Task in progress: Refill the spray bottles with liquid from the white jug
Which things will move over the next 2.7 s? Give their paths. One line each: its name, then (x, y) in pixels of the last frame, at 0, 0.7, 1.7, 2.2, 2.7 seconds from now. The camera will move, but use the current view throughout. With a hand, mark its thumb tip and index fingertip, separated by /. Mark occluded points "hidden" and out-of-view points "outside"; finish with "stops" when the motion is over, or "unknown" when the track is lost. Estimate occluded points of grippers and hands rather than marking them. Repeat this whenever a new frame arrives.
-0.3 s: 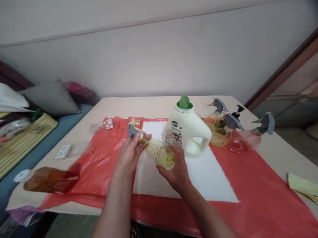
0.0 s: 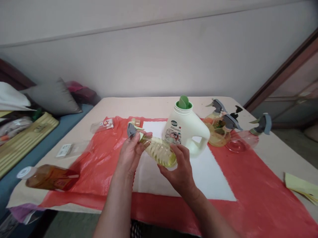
gray spray trigger head with tube: (134, 131) (132, 130) (133, 130) (132, 131) (158, 140)
yellow translucent spray bottle: (161, 151) (158, 154) (159, 149) (157, 149) (168, 158)
left hand: (140, 132)/(144, 132) (135, 130)/(142, 131) (137, 131)/(142, 131) (136, 130)/(140, 131) (169, 149)/(165, 139)
right hand: (163, 162)/(170, 144) (172, 151)/(157, 154) (173, 151)/(167, 144) (166, 159)/(168, 145) (159, 171)/(168, 143)

